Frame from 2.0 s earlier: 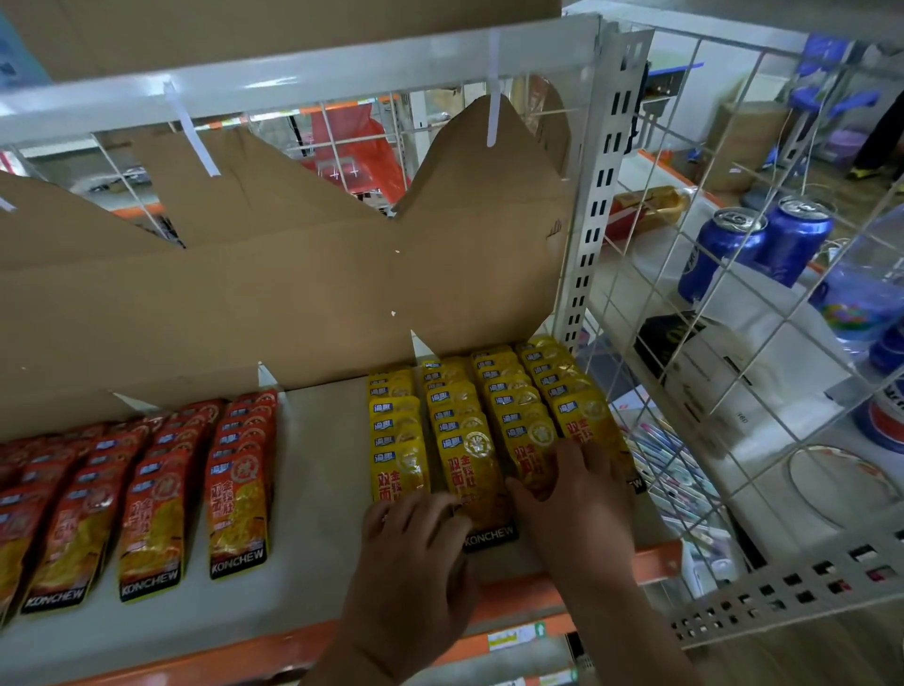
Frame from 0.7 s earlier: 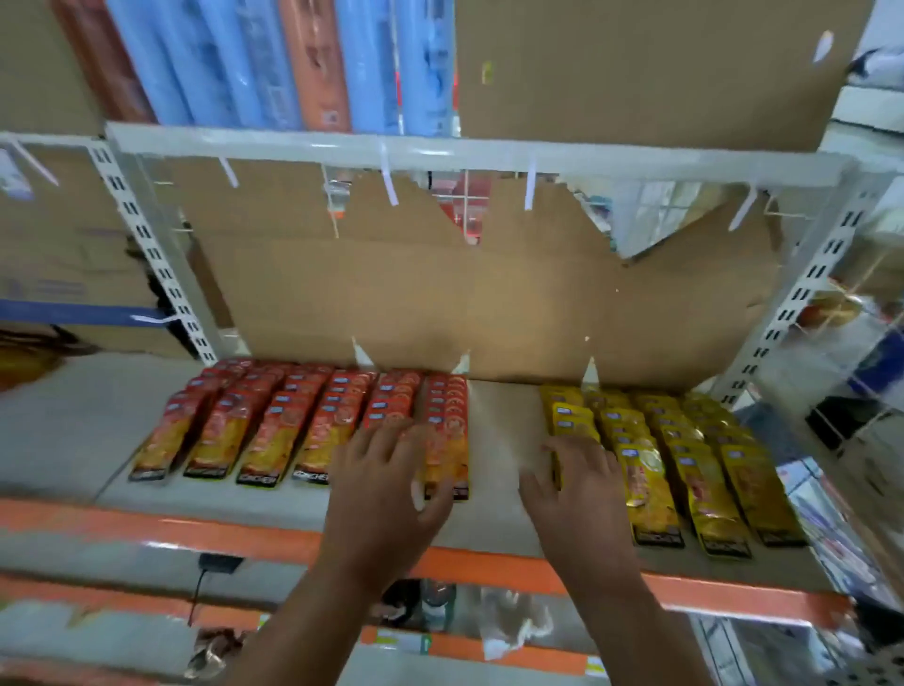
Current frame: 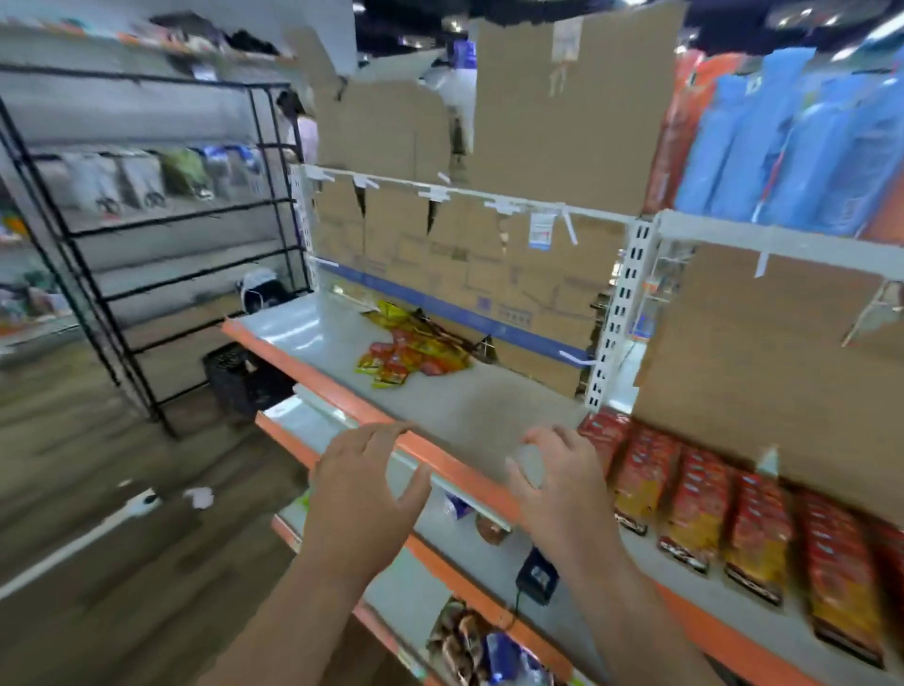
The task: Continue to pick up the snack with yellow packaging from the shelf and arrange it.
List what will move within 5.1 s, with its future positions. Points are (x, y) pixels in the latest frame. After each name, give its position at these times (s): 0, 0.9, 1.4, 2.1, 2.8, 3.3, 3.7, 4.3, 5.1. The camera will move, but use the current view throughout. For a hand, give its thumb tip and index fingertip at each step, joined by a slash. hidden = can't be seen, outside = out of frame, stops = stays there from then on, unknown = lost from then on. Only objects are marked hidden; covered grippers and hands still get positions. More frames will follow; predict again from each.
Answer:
red snack packet: hidden (380, 331) (382, 339) (356, 345) (362, 357) (359, 350) (368, 338) (485, 388) (578, 437)
red snack packet: hidden (397, 350) (388, 354) (374, 344) (383, 358) (382, 359) (401, 343) (534, 419) (649, 479)
left hand: (422, 465)/(407, 428) (391, 354)/(385, 341) (383, 354)/(388, 352) (351, 347)/(361, 339) (358, 374)/(367, 356) (355, 363)/(366, 352) (368, 358)/(372, 340) (483, 415)/(486, 395) (577, 465)/(582, 439)
right hand: (511, 464)/(518, 443) (414, 351)/(419, 345) (381, 357)/(394, 347) (371, 347)/(380, 344) (372, 364)/(399, 365) (370, 367)/(394, 361) (389, 359)/(399, 362) (518, 438)/(526, 447) (621, 487)/(641, 505)

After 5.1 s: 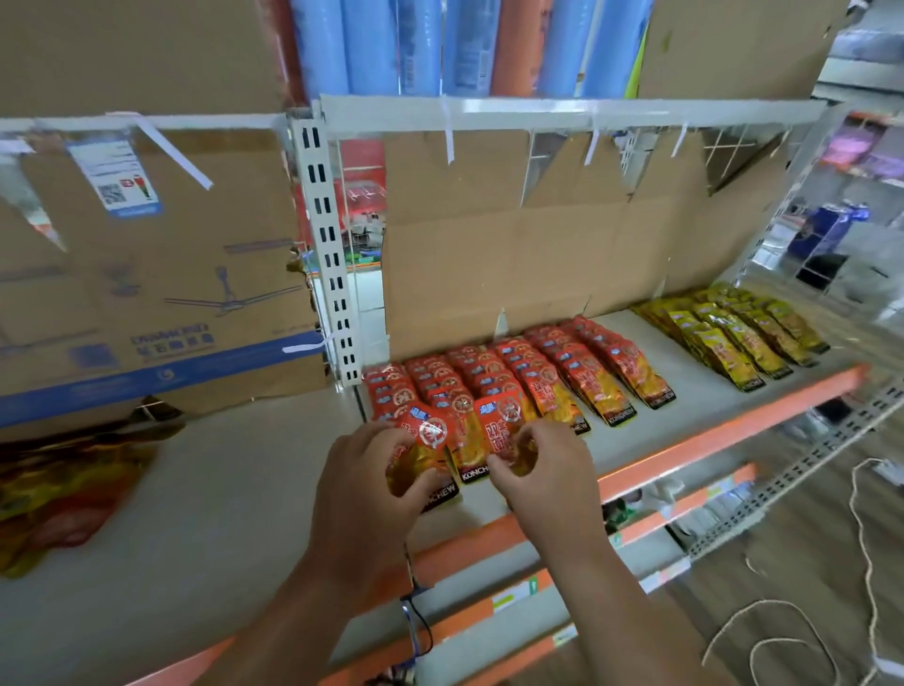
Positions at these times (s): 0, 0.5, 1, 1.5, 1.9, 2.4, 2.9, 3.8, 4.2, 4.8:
red snack packet: (418, 446) (398, 459) (390, 458) (396, 457) (415, 449) (494, 419) (530, 427) (516, 421) (518, 419) (531, 422)
red snack packet: (506, 429) (473, 431) (468, 432) (466, 432) (472, 442) stops
left hand: (434, 473)/(414, 441) (407, 482)/(386, 456) (402, 479)/(380, 456) (408, 477)/(385, 453) (425, 471)/(404, 445) (512, 437)/(485, 416) (557, 432)/(521, 413) (546, 419)/(513, 415) (551, 417)/(514, 418) (561, 419)/(532, 413)
right hand: (488, 457)/(516, 457) (463, 453)/(488, 436) (458, 451)/(484, 432) (457, 451)/(479, 432) (474, 441)/(494, 429) (548, 411)/(560, 400) (592, 403)/(588, 392) (604, 407)/(599, 404) stops

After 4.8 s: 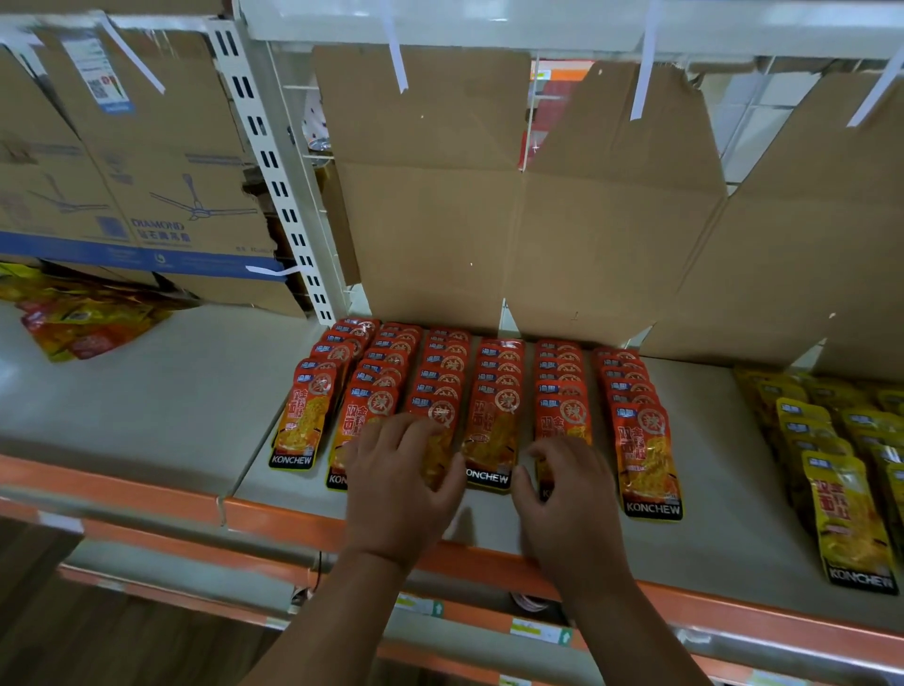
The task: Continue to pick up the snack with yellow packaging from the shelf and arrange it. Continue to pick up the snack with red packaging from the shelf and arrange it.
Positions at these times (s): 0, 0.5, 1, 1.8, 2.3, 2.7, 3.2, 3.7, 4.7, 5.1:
red snack packet: (436, 441) (419, 453) stops
red snack packet: hidden hidden hidden hidden (16, 322) outside (35, 340) (28, 334) (68, 345) (184, 412)
red snack packet: (99, 341) (99, 341) (99, 341) (89, 344) (71, 319) (43, 328) (76, 356) (87, 343) (104, 347) (191, 467)
left hand: (456, 455)/(436, 432) (289, 450)/(289, 426) outside (12, 349)/(12, 328) (21, 324)/(25, 323) outside (21, 367)/(39, 337) (10, 361)/(31, 333) (59, 381)/(59, 341) (178, 459)/(167, 414)
right hand: (519, 467)/(527, 458) (415, 449)/(422, 443) (18, 413)/(42, 393) (68, 358)/(95, 342) (71, 321)/(75, 333) (72, 297)/(61, 298) (56, 360)/(105, 340) (71, 361)/(115, 340) (90, 375)/(141, 364) (201, 495)/(214, 507)

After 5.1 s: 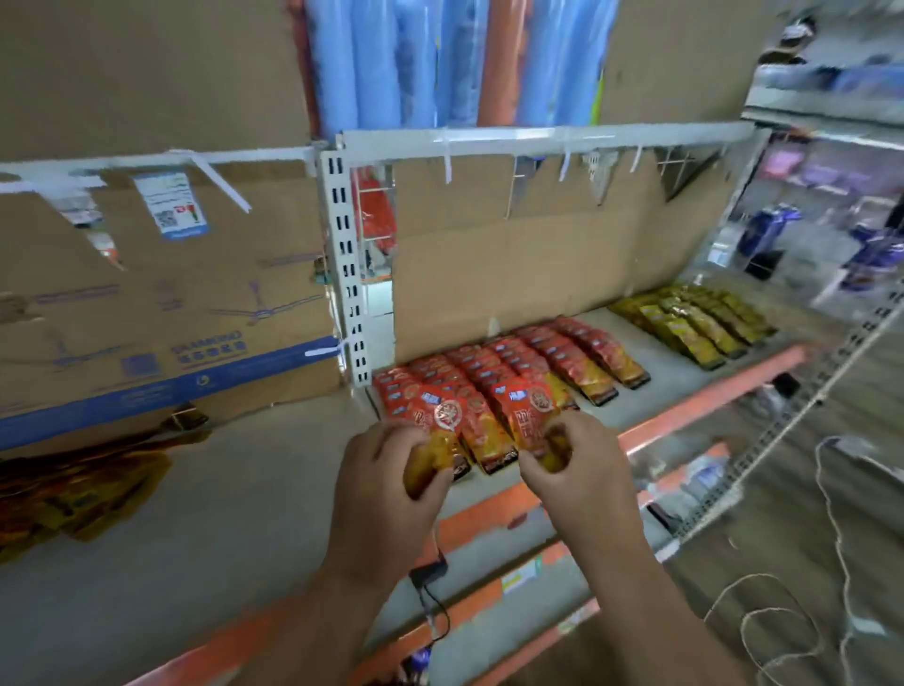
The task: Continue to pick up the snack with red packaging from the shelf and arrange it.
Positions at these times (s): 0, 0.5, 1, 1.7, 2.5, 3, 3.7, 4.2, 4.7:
red snack packet: (434, 438) (564, 407) (528, 360) (524, 397) (526, 399) (527, 399) (561, 381) (608, 369) (599, 366)
red snack packet: (537, 421) (658, 403) (587, 360) (554, 386) (555, 384) (554, 384) (563, 383) stops
left hand: (445, 478)/(425, 446) (572, 437)/(558, 409) (537, 384)/(524, 364) (541, 421)/(524, 408) (544, 423)/(525, 411) (544, 421)/(525, 409) (578, 399)/(559, 390) (624, 385)/(606, 374) (624, 370)/(597, 372)
right hand: (523, 456)/(543, 451) (642, 431)/(657, 423) (582, 378)/(592, 372) (549, 400)/(559, 385) (546, 396)/(557, 380) (546, 395)/(556, 380) (623, 372)/(624, 369) (651, 358)/(653, 349) (633, 354)/(633, 344)

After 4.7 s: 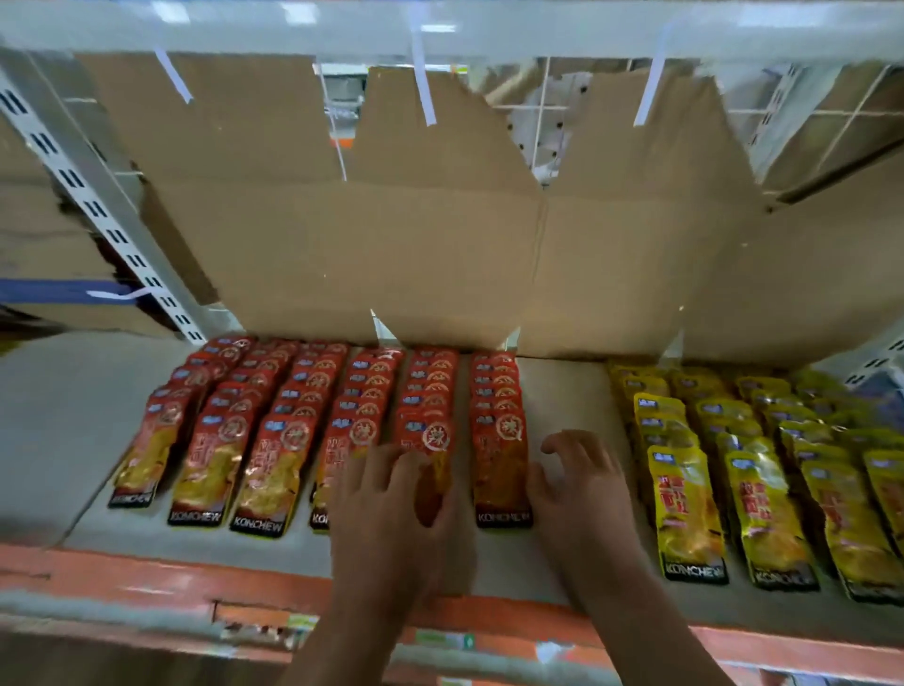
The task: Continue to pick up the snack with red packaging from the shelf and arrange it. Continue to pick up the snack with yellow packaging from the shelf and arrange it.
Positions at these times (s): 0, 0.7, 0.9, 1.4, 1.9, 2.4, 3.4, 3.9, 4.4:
left hand: (454, 489)/(424, 468) (448, 495)/(420, 477) (450, 496)/(420, 479) (451, 494)/(420, 477) (453, 496)/(418, 473) (445, 509)/(406, 431) outside outside outside
right hand: (536, 467)/(542, 452) (537, 468)/(544, 452) (536, 466)/(543, 451) (536, 466)/(543, 451) (536, 469)/(543, 450) (480, 485)/(519, 407) outside outside outside

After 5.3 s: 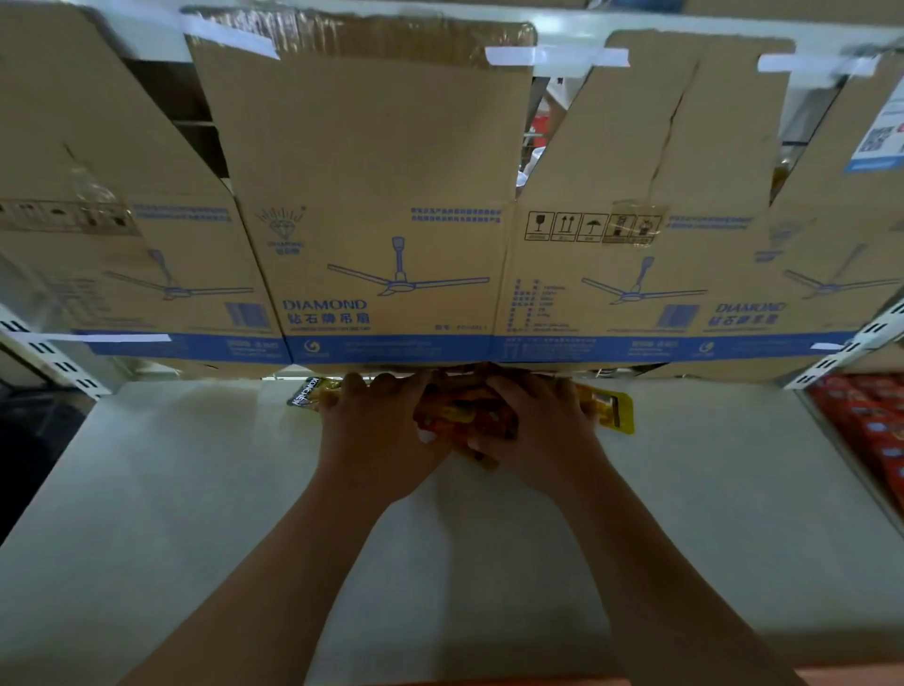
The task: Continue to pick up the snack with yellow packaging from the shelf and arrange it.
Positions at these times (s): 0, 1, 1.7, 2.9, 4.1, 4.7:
pile of red and yellow snack packets: (463, 410) (450, 473) (442, 498) (459, 521) stops
yellow snack packet: hidden hidden (341, 447) (273, 452) (630, 454) outside
yellow snack packet: hidden hidden (415, 444) (334, 465) (706, 485) outside
left hand: (450, 433)/(427, 373) (436, 549)/(408, 464) (425, 534)/(397, 461) (284, 488)/(271, 494) (629, 499)/(612, 502) outside
right hand: (468, 436)/(491, 368) (449, 531)/(472, 434) (475, 542)/(484, 452) (331, 507)/(345, 473) (699, 531)/(725, 515) outside

